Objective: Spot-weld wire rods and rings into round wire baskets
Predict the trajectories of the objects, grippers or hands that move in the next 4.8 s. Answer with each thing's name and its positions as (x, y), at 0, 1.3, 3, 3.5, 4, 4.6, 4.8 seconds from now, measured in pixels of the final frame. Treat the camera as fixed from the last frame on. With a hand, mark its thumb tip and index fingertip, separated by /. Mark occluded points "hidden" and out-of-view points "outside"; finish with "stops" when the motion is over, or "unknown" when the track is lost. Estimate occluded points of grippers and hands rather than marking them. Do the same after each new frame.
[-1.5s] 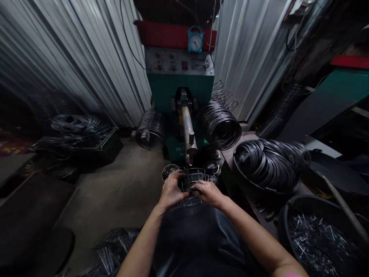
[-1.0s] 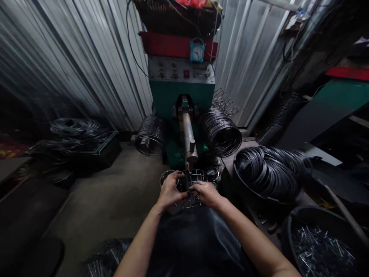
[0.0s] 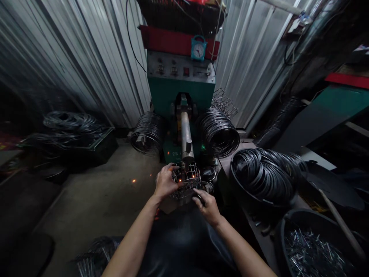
round wire basket: (186, 182) (186, 186) (183, 196) (181, 207) (186, 205) (186, 194) (186, 189)
left hand: (182, 182)/(178, 167) (181, 189)/(180, 172) (177, 210)/(166, 181) (177, 216)/(176, 194) (179, 212)/(178, 190) (179, 197)/(179, 179) (179, 190)/(181, 177)
right hand: (194, 198)/(191, 189) (201, 234)/(201, 231) unknown

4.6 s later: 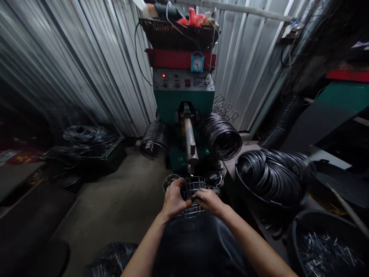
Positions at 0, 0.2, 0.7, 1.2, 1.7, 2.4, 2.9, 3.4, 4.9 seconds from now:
round wire basket: (193, 196) (193, 191) (190, 185) (191, 180) (196, 185) (193, 189) (194, 190) (194, 188) (185, 198)
left hand: (186, 200)/(186, 182) (186, 193)/(187, 180) (187, 185)/(186, 174) (187, 178)/(184, 168) (188, 186)/(186, 175) (190, 184)/(186, 173) (188, 170)/(184, 175) unknown
right hand: (195, 199)/(191, 199) (195, 192)/(190, 192) (194, 184)/(190, 184) (207, 206)/(205, 202) (215, 227)/(210, 227) (216, 201)/(213, 203) (196, 168)/(198, 173) (196, 160)/(198, 164) (180, 196)/(184, 197)

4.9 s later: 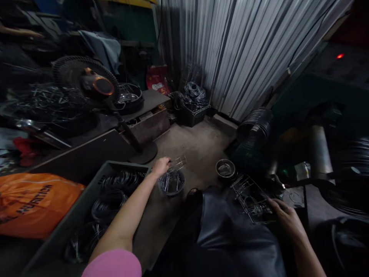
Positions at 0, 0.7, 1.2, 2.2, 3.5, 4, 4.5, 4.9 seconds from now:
round wire basket: (253, 199) (254, 202) (250, 237) hidden (238, 236) (242, 222) stops
small bent wire frame: (177, 163) (170, 181) hidden hidden hidden hidden hidden hidden
thin wire ring: hidden hidden hidden hidden hidden (247, 141) (246, 141) (246, 131)
left hand: (170, 165)/(172, 164) (179, 191)/(181, 190) (242, 222)/(241, 199) unknown
right hand: (268, 199)/(264, 201) (268, 206)/(266, 206) (281, 248)/(275, 251) outside (355, 221)/(344, 221) outside outside outside

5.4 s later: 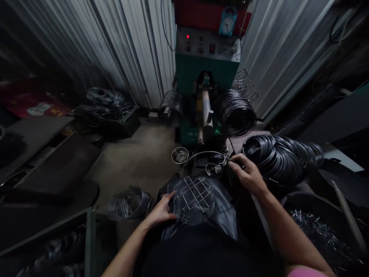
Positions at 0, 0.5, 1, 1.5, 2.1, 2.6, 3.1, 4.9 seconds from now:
large wire ring: (209, 177) (195, 199) (195, 198) (195, 198) (194, 198) (194, 200) stops
left hand: (174, 216)/(175, 193) (179, 193)/(183, 184) (177, 191)/(177, 185) (177, 195)/(176, 185) (176, 204)/(177, 189) (186, 218)/(176, 190) unknown
right hand: (228, 163)/(227, 164) (211, 185)/(212, 189) (212, 187)/(211, 185) (212, 187)/(210, 184) (211, 194)/(208, 185) (211, 196)/(208, 187) (217, 194)/(213, 192) (216, 193)/(215, 187)

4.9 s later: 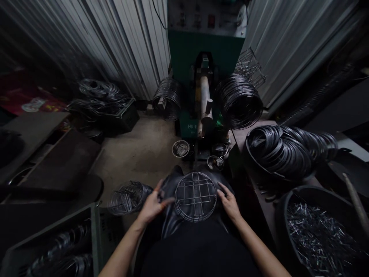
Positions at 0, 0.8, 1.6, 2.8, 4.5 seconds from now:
thin wire ring: (164, 195) (194, 182) (197, 190) (196, 194) hidden
left hand: (172, 197)/(166, 181) (175, 178)/(174, 181) (181, 189)/(179, 180) (192, 212)/(179, 183) unknown
right hand: (218, 188)/(217, 182) (215, 191)/(211, 187) (214, 183)/(210, 175) (213, 190)/(213, 179) unknown

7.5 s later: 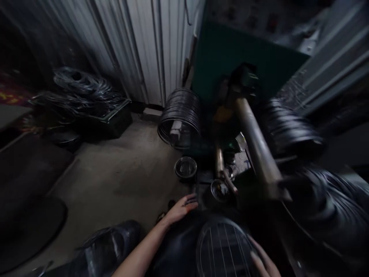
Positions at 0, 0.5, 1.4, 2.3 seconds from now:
round wire basket: (225, 250) outside outside outside
large wire ring: (225, 252) outside outside outside
thin wire ring: (225, 248) outside outside outside
left hand: (195, 203)/(195, 195) (227, 263)/(215, 232) outside/(219, 229) outside/(227, 247)
right hand: (250, 250)/(243, 236) outside outside/(265, 265) outside

